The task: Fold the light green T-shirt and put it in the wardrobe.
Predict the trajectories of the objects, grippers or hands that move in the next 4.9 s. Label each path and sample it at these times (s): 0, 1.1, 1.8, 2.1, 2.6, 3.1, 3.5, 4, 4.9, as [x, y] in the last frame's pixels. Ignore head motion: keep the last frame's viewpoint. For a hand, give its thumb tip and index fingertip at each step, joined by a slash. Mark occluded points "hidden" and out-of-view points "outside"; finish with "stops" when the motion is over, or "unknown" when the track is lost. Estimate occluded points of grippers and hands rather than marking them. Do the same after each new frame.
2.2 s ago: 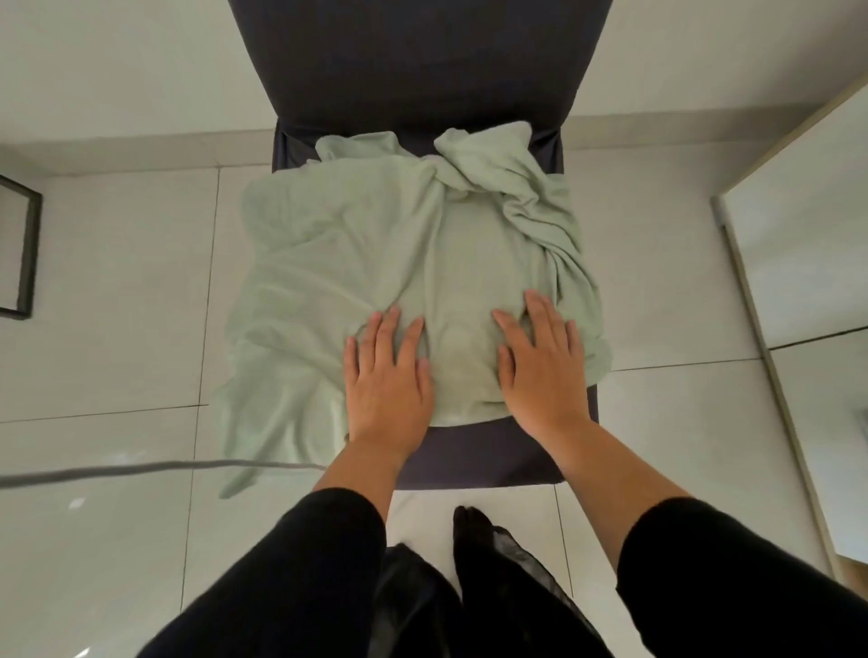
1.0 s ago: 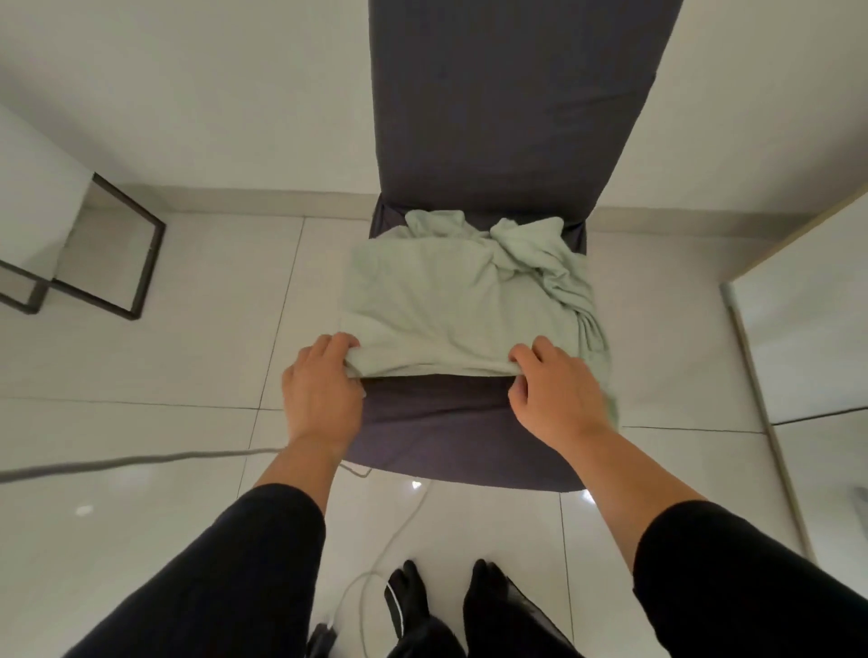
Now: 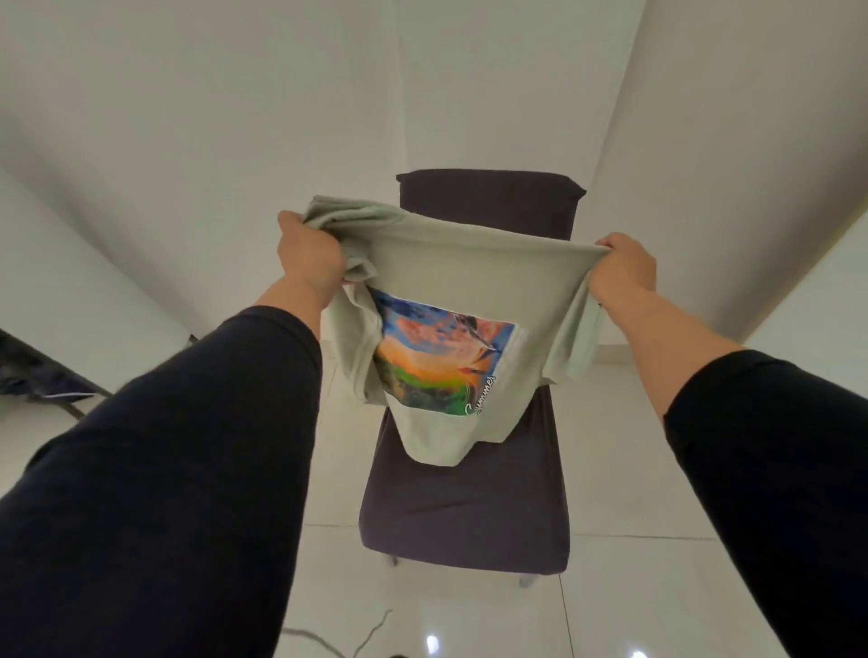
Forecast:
light green T-shirt: [454, 326] [486, 270] [474, 418] [467, 432] [468, 406] [459, 408] [448, 417] [452, 419] [456, 435]
left hand: [306, 232]/[307, 223] [369, 208]/[376, 197] [406, 457]/[410, 451] [387, 512]/[392, 504] [407, 404]/[382, 386] [371, 439]/[374, 439] [335, 453]/[340, 469] [338, 479]/[334, 486] [357, 466]/[356, 455]
right hand: [615, 270]/[593, 251] [624, 216]/[604, 204] [584, 457]/[557, 444] [564, 472]/[554, 466] [518, 414]/[520, 400] [456, 424]/[459, 408] [459, 400]/[469, 406] [438, 476]/[441, 468] [465, 425]/[459, 426]

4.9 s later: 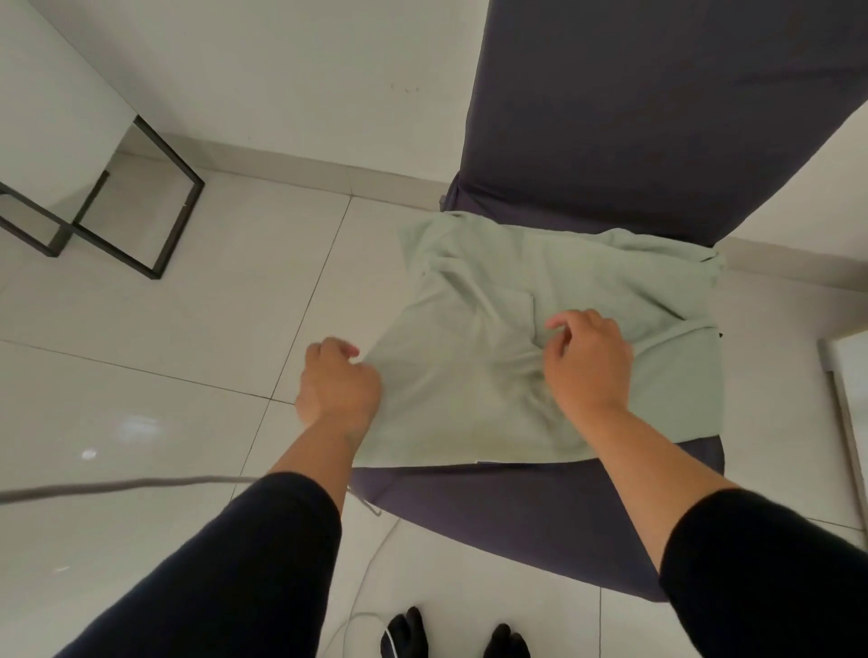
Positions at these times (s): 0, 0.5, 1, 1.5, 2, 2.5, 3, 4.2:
light green T-shirt: [542, 346] [561, 345] [560, 340] [551, 344] [554, 344] [534, 344] [563, 316] [608, 330]
left hand: [350, 368]/[352, 347] [457, 286]/[458, 282] [375, 368]/[390, 382] [377, 371]/[364, 356] [379, 328]/[377, 323] [608, 356]/[609, 327] [727, 321]/[704, 323] [742, 388]/[751, 377]
right hand: [564, 332]/[548, 330] [519, 324]/[527, 332] [549, 394]/[519, 386] [536, 371]/[528, 387] [543, 345]/[530, 342] [735, 411]/[711, 397] [692, 408]/[675, 413] [756, 480]/[749, 454]

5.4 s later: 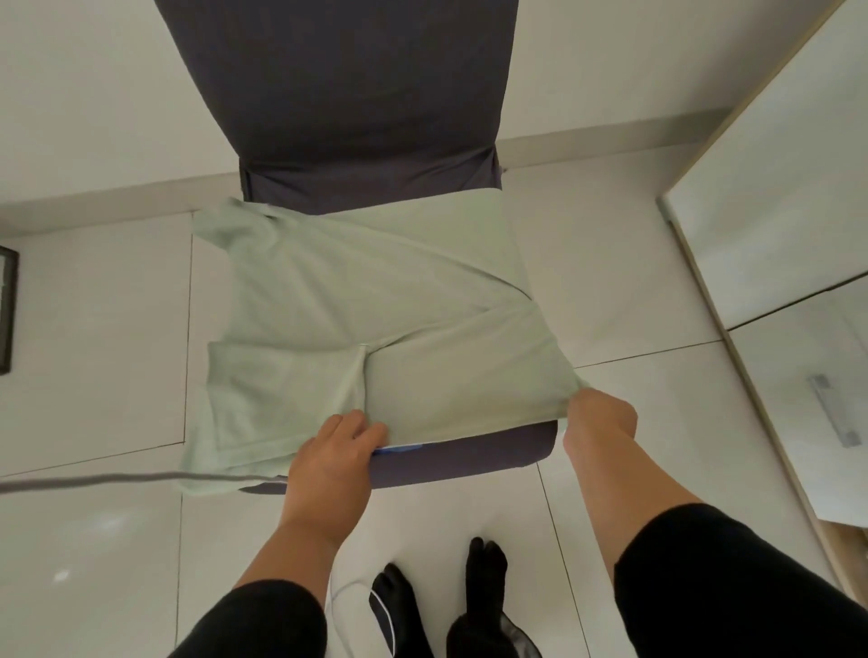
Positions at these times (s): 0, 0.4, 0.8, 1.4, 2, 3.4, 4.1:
light green T-shirt: [382, 332] [378, 334] [376, 326] [404, 338] [390, 332] [353, 362] [365, 364]
left hand: [339, 489]/[369, 464] [388, 372]/[389, 363] [396, 313]/[395, 315] [391, 223]/[378, 209] [324, 235]/[304, 227] [195, 442]/[202, 415] [198, 381]/[208, 377]
right hand: [572, 400]/[574, 401] [582, 356]/[570, 337] [463, 307]/[467, 318] [513, 221]/[501, 206] [541, 211]/[531, 205] [290, 400]/[270, 388] [294, 338]/[309, 337]

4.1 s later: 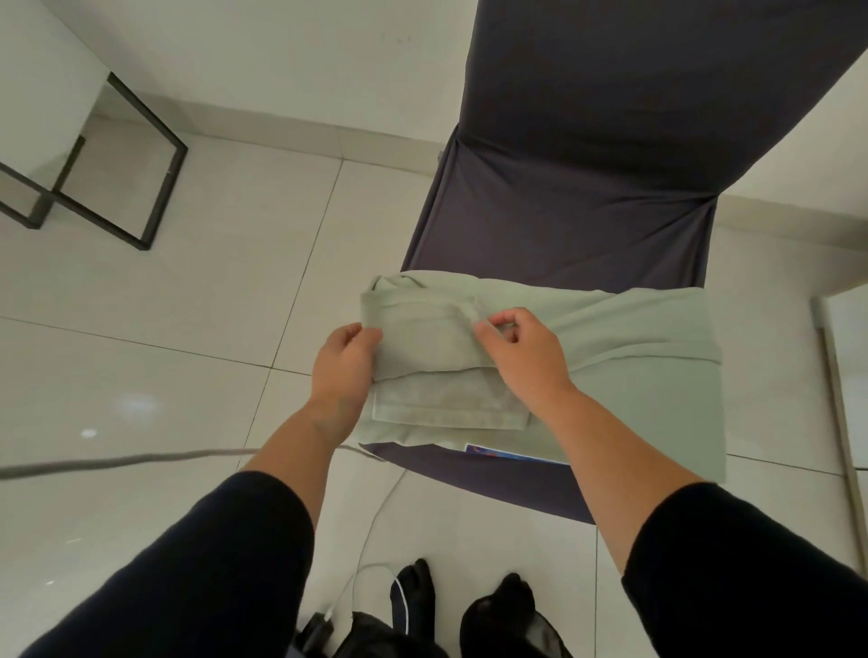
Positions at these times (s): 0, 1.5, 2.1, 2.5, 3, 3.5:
light green T-shirt: [540, 373] [539, 372] [521, 362] [517, 360] [529, 367] [524, 369]
left hand: [378, 329]/[380, 328] [368, 287]/[363, 322] [315, 241]/[334, 263] [314, 270]/[327, 245] [329, 281]/[317, 256] [590, 376]/[589, 357]
right hand: [477, 321]/[486, 325] [500, 303]/[499, 292] [468, 308]/[466, 291] [393, 333]/[381, 310] [482, 342]/[461, 312] [695, 361]/[677, 337]

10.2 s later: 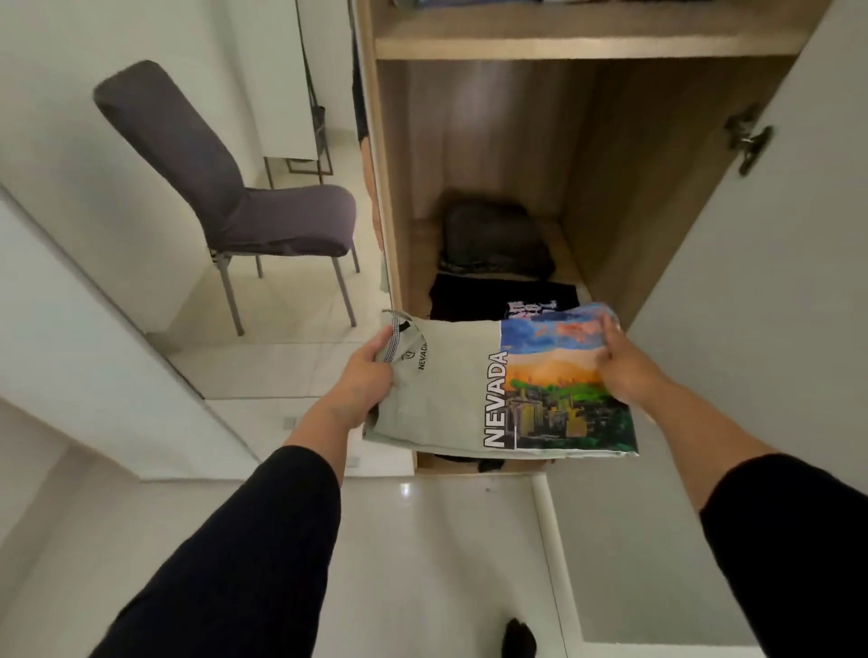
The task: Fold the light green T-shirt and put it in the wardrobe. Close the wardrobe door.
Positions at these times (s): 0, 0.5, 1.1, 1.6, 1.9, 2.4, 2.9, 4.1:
light green T-shirt: [499, 384] [522, 322] [506, 309] [501, 322] [501, 322] [501, 322] [501, 322] hidden
white wardrobe door: [759, 353] [759, 353] [759, 353] [759, 353] [759, 353] [759, 353] [863, 40] outside
left hand: [383, 377]/[392, 326] [453, 314]/[451, 278] [457, 318]/[447, 310] [471, 350]/[470, 327] [575, 373]/[576, 340] outside unknown
right hand: [603, 348]/[606, 309] [599, 310]/[604, 280] [565, 335]/[560, 314] [608, 370]/[606, 342] [724, 388]/[724, 347] unknown

